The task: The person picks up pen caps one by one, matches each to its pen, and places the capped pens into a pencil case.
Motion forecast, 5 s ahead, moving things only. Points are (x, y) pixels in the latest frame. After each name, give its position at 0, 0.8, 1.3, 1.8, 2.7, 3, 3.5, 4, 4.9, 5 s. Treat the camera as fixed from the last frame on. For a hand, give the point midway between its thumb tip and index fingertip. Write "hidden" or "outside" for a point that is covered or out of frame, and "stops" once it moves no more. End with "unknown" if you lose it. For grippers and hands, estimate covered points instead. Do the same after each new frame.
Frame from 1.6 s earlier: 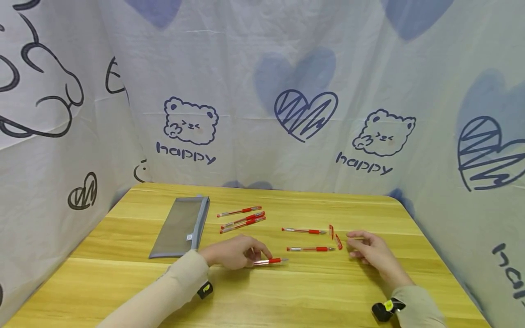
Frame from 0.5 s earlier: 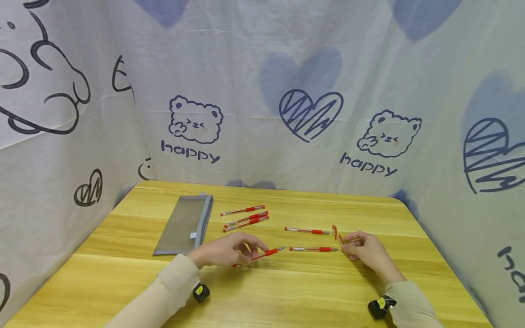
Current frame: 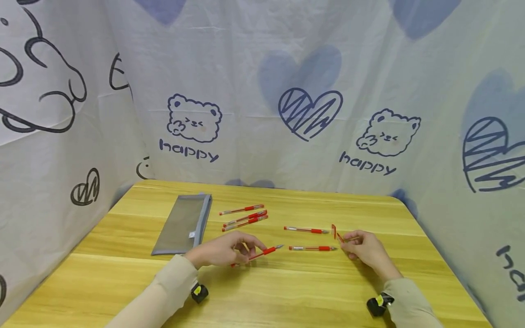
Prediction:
clear pen cap with red clip: (341, 240) (341, 238) (344, 239) (346, 239) (335, 239) (330, 239) (318, 241) (309, 242) (291, 246) (289, 246)
right hand: (337, 239) (337, 238) (341, 239) (343, 240) (332, 239) (327, 239) (317, 240) (309, 242) (290, 244) (289, 244)

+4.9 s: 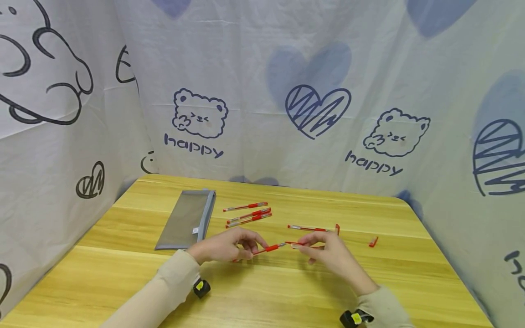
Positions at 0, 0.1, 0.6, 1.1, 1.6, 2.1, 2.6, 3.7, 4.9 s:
red gel pen: (260, 252) (260, 252) (261, 253) (262, 255) (265, 256) (269, 252) (272, 252) (277, 253) (268, 245)
clear pen cap with red clip: (295, 244) (294, 244) (289, 246) (286, 248) (288, 249) (289, 245) (291, 237) (293, 236) (288, 231)
left hand: (259, 248) (259, 248) (259, 249) (260, 251) (262, 253) (267, 250) (274, 247) (279, 248) (272, 241)
right hand: (294, 242) (293, 242) (289, 243) (287, 244) (286, 243) (289, 238) (291, 229) (291, 228) (297, 229)

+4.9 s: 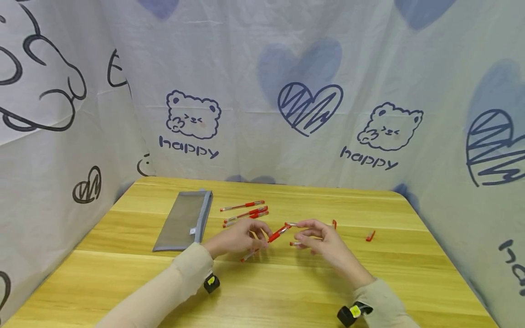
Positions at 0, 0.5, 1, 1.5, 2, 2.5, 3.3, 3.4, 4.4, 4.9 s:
red gel pen: (265, 243) (259, 237) (252, 232) (247, 229) (245, 227) stops
clear pen cap with red clip: (284, 229) (277, 224) (270, 221) (265, 220) stops
left hand: (269, 238) (262, 232) (256, 228) (251, 226) (249, 226) (247, 223) (250, 221) (252, 222) (275, 227) (285, 230)
right hand: (293, 226) (300, 226) (308, 225) (317, 224) (323, 223) (328, 224) (336, 223) (336, 223) (349, 222) (356, 222)

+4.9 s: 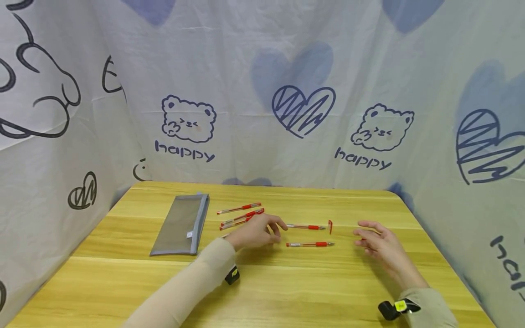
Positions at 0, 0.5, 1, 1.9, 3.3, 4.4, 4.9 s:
red gel pen: (310, 244) (310, 244) (310, 244) (311, 244) (309, 246) (296, 237) (291, 236)
clear pen cap with red clip: (365, 235) (365, 235) (365, 235) (363, 235) (364, 229) (357, 230) (350, 229)
left hand: (281, 232) (290, 233) (295, 233) (300, 239) (297, 242) (284, 237) (282, 236)
right hand: (351, 222) (358, 222) (363, 221) (359, 224) (354, 228) (350, 232) (343, 229)

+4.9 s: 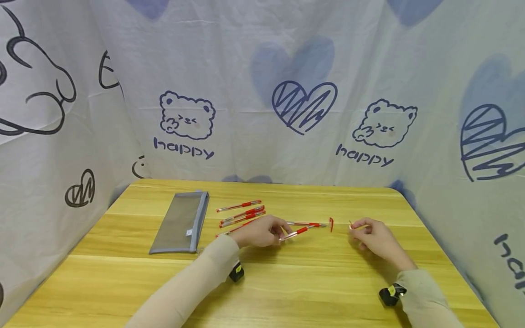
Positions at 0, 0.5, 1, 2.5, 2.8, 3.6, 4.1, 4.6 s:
red gel pen: (292, 234) (291, 234) (292, 236) (291, 245) (293, 246) (296, 250) (297, 252) (297, 254)
clear pen cap with red clip: (352, 228) (343, 228) (332, 233) (317, 242) (315, 243) (315, 235) stops
left hand: (282, 234) (282, 235) (282, 237) (284, 243) (284, 245) (290, 251) (292, 254) (293, 255)
right hand: (344, 227) (336, 228) (325, 232) (314, 237) (313, 237) (314, 227) stops

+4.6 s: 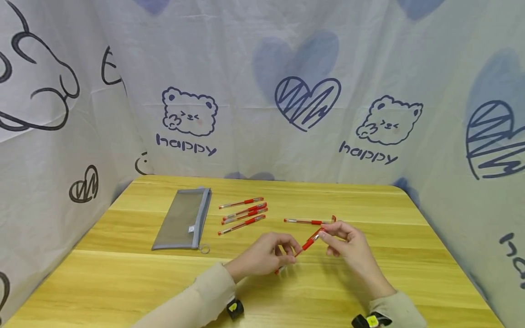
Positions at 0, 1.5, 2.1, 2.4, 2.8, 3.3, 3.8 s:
red gel pen: (299, 251) (300, 256) (299, 257) (295, 254) (289, 254) (283, 249) (270, 241)
clear pen cap with red clip: (317, 234) (316, 235) (315, 236) (314, 236) (308, 239) (302, 237) (289, 231)
left hand: (295, 252) (296, 256) (296, 256) (293, 255) (286, 254) (279, 250) (268, 242)

